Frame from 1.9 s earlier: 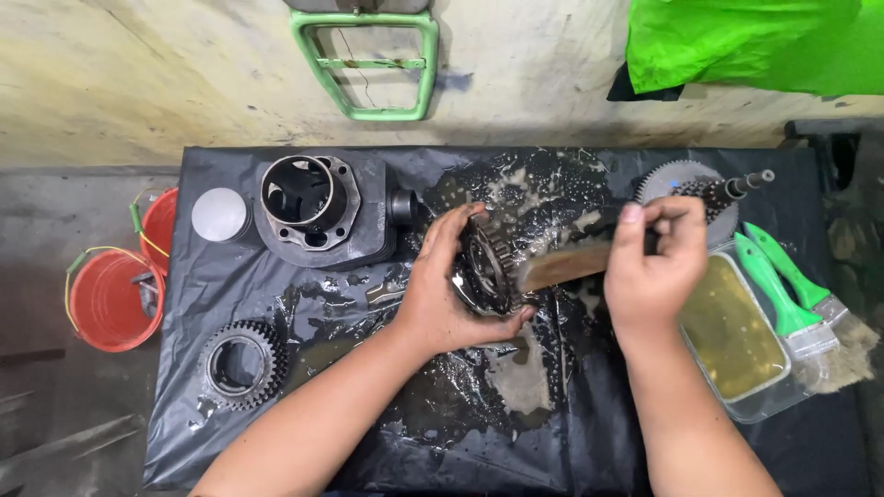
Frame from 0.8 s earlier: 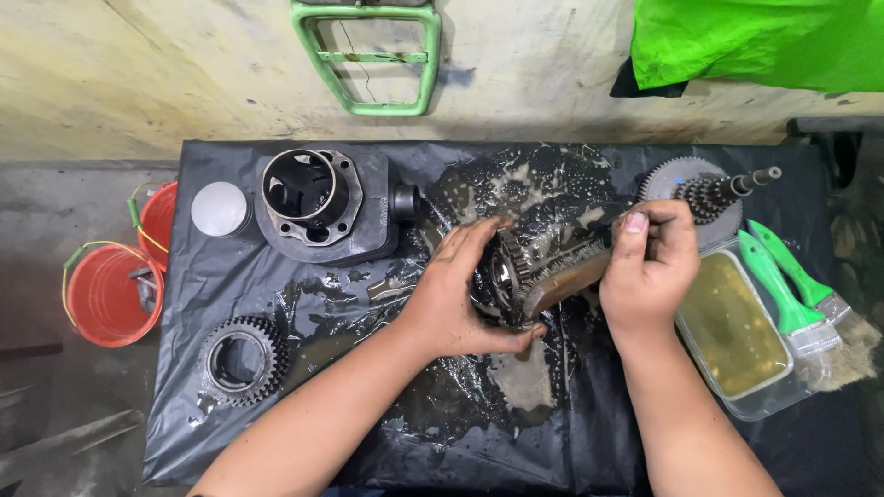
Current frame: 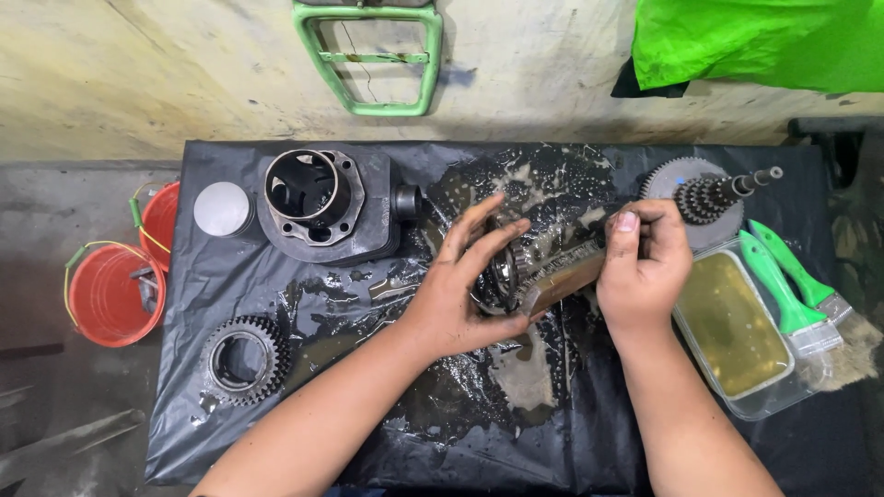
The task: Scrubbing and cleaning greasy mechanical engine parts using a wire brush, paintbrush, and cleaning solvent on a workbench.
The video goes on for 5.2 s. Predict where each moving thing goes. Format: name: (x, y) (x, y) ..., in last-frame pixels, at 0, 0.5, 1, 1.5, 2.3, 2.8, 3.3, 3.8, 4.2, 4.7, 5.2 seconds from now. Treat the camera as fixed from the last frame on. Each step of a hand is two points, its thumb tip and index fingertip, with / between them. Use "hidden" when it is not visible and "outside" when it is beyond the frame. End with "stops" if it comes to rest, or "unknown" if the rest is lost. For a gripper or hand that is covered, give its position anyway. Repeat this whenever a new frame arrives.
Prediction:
wooden-handled wire brush: (581, 273) (581, 273) (582, 273) (583, 272) (546, 333) (541, 331) (554, 309) (573, 288) (549, 313) (545, 306) (548, 304)
greasy black clutch gear: (500, 273) (497, 269) (500, 269) (509, 277) (516, 285) (515, 287) (513, 286) (512, 285) (510, 285) (511, 274) (509, 270)
left hand: (527, 322)/(520, 224) (519, 303)/(504, 228) (521, 314)/(510, 225) (546, 328)/(519, 235) (526, 332)/(523, 241) (531, 324)/(523, 246) (543, 322)/(523, 245) (544, 337)/(524, 247) (539, 328)/(521, 249) (543, 325)/(514, 235) (538, 332)/(509, 223)
right hand: (634, 214)/(621, 221) (634, 214)/(621, 221) (635, 213)/(622, 220) (636, 211)/(622, 219) (549, 273)/(567, 259) (545, 268)/(565, 257) (570, 246)/(586, 234) (596, 228)/(612, 224) (567, 245)/(580, 244) (566, 243)/(580, 237) (569, 245)/(582, 235)

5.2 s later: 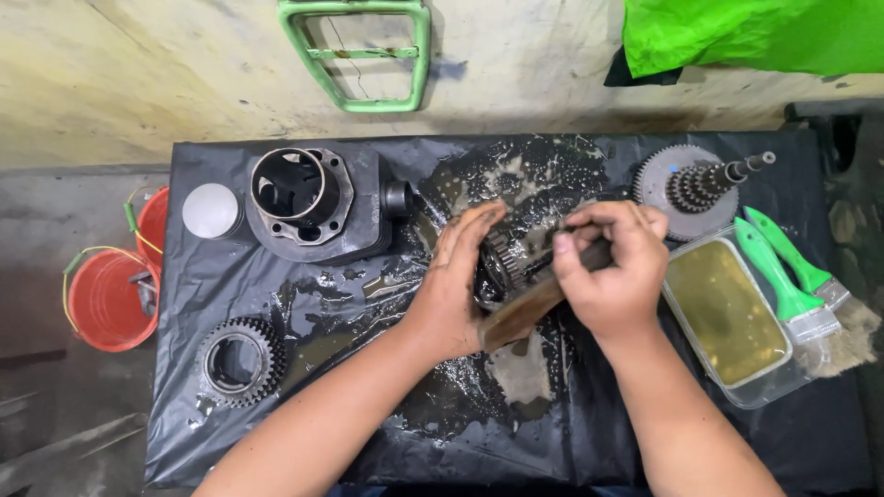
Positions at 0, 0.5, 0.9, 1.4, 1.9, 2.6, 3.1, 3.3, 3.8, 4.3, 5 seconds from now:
wooden-handled wire brush: (541, 297) (545, 298) (562, 274) (584, 258) (575, 271) (521, 298) (531, 292) (584, 253) (578, 257) (574, 274) (534, 312)
greasy black clutch gear: (501, 264) (503, 261) (499, 257) (495, 269) (492, 264) (486, 258) (485, 256) (488, 261) (490, 267) (498, 266) (504, 272)
left hand: (532, 325)/(501, 217) (528, 311)/(506, 210) (526, 317)/(503, 211) (522, 317)/(505, 225) (521, 313)/(498, 218) (522, 310)/(489, 209) (526, 307)/(490, 208) (526, 304)/(489, 208) (520, 313)/(494, 214) stops
right hand: (561, 237)/(574, 226) (573, 233)/(583, 226) (598, 214)/(613, 212) (649, 198)/(645, 200) (632, 207)/(629, 210) (550, 237)/(554, 234) (567, 228)/(563, 230) (639, 199)/(632, 196) (635, 201)/(625, 197) (626, 202)/(616, 202) (549, 238)/(552, 244)

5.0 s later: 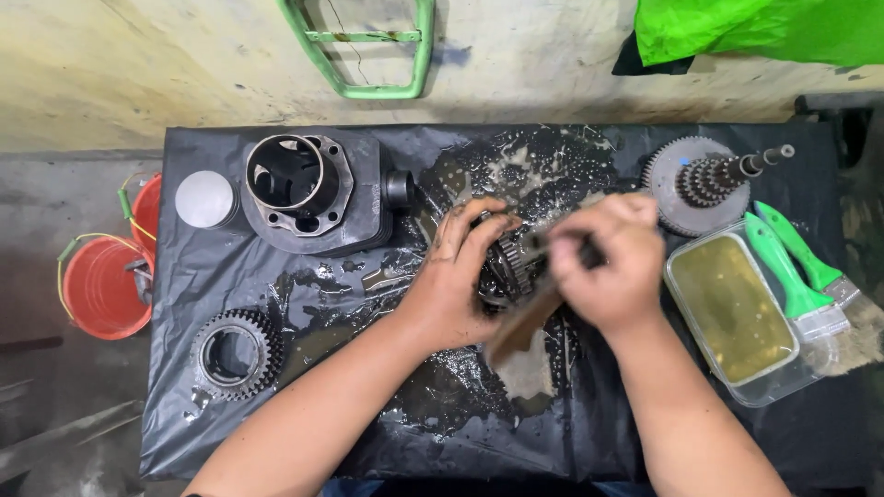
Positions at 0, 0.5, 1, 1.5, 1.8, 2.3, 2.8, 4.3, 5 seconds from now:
wooden-handled wire brush: (539, 308) (538, 310) (558, 300) (570, 277) (569, 297) (548, 317) (535, 310) (566, 277) (536, 294)
greasy black clutch gear: (508, 266) (508, 267) (511, 281) (514, 280) (522, 280) (512, 274) (503, 261) (501, 261) (492, 253)
left hand: (522, 310)/(513, 220) (520, 312)/(517, 222) (519, 320)/(531, 242) (521, 322)/(537, 251) (516, 326)/(534, 250) (515, 316)/(527, 233) (520, 308)/(507, 209) (528, 304)/(516, 201) (531, 291)/(493, 198)
right hand: (555, 232)/(558, 238) (558, 233)/(560, 245) (574, 227)/(573, 234) (604, 205)/(605, 206) (594, 211)/(586, 217) (566, 233)/(564, 243) (558, 230)/(559, 239) (611, 201)/(583, 215) (576, 215)/(566, 228)

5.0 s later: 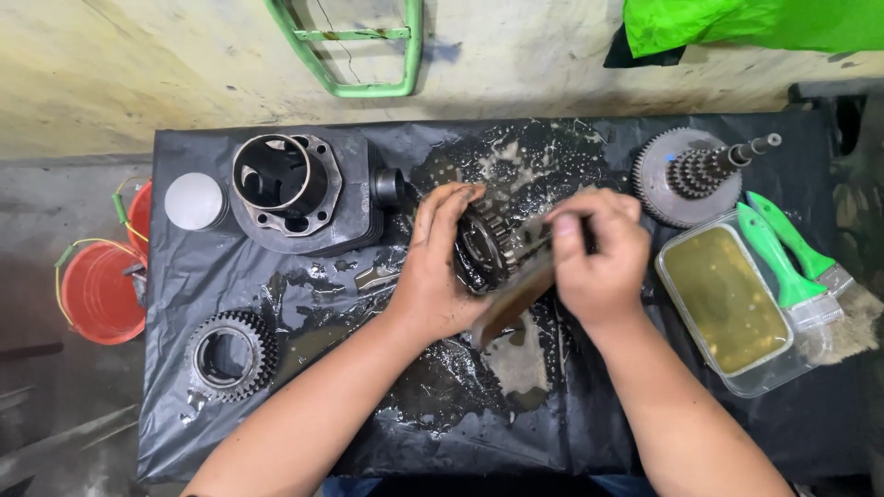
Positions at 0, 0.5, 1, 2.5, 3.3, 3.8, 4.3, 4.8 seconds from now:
wooden-handled wire brush: (528, 289) (527, 301) (536, 296) (580, 255) (551, 272) (555, 255) (569, 248) (555, 266)
left hand: (522, 286)/(482, 194) (504, 297)/(488, 201) (510, 292)/(491, 206) (530, 303)/(488, 201) (511, 300)/(498, 199) (511, 295)/(491, 198) stops
right hand: (565, 209)/(556, 223) (554, 226)/(552, 232) (564, 215)/(560, 227) (639, 188)/(616, 187) (586, 201)/(571, 199) (612, 194)/(603, 192) (626, 186)/(611, 187) (598, 193)/(587, 190)

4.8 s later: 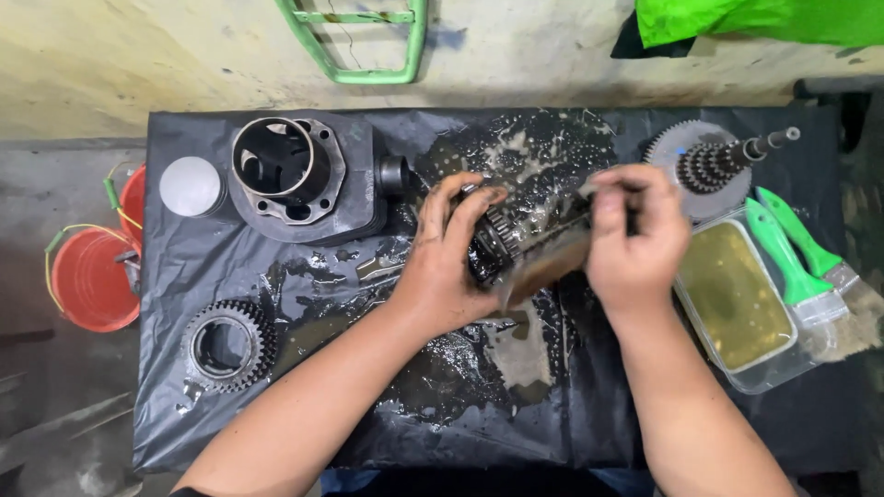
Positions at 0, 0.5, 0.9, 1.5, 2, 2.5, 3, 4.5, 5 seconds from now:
wooden-handled wire brush: (564, 260) (553, 266) (572, 247) (583, 246) (592, 237) (586, 241) (569, 259) (606, 238) (567, 266)
greasy black clutch gear: (495, 243) (493, 243) (496, 247) (501, 259) (504, 261) (502, 263) (500, 258) (509, 264) (492, 259)
left hand: (519, 285)/(497, 190) (523, 283)/(497, 194) (518, 289)/(504, 197) (516, 298)/(522, 218) (517, 309)/(528, 224) (514, 309)/(524, 224) (519, 302)/(522, 215) (539, 307)/(499, 224) (481, 240)/(475, 230)
right hand: (610, 186)/(599, 183) (600, 189)/(588, 190) (632, 180)/(625, 176) (645, 173)/(632, 169) (662, 171)/(654, 170) (652, 173)/(643, 173) (622, 187)/(618, 183) (676, 175)/(666, 170) (622, 190)/(597, 194)

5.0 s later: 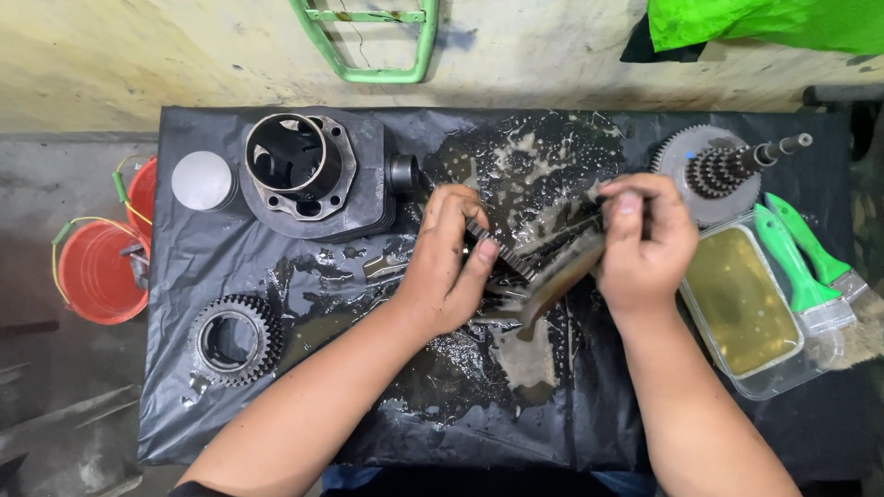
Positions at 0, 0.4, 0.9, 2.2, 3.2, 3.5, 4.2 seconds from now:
wooden-handled wire brush: (575, 268) (550, 276) (590, 248) (592, 216) (531, 182) (547, 177) (546, 161)
greasy black clutch gear: (500, 260) (498, 259) (500, 248) (494, 231) (495, 229) stops
left hand: (490, 240)/(484, 230) (487, 244)/(481, 235) (485, 234)/(487, 232) (499, 239)/(505, 217) (492, 230)/(497, 199) (498, 235)/(503, 203) (496, 232)/(497, 200)
right hand: (631, 193)/(606, 197) (601, 205)/(586, 207) (655, 182)/(627, 186) (637, 166)/(618, 158) (541, 229)/(549, 199) (557, 225)/(564, 195) (554, 227)/(567, 176)

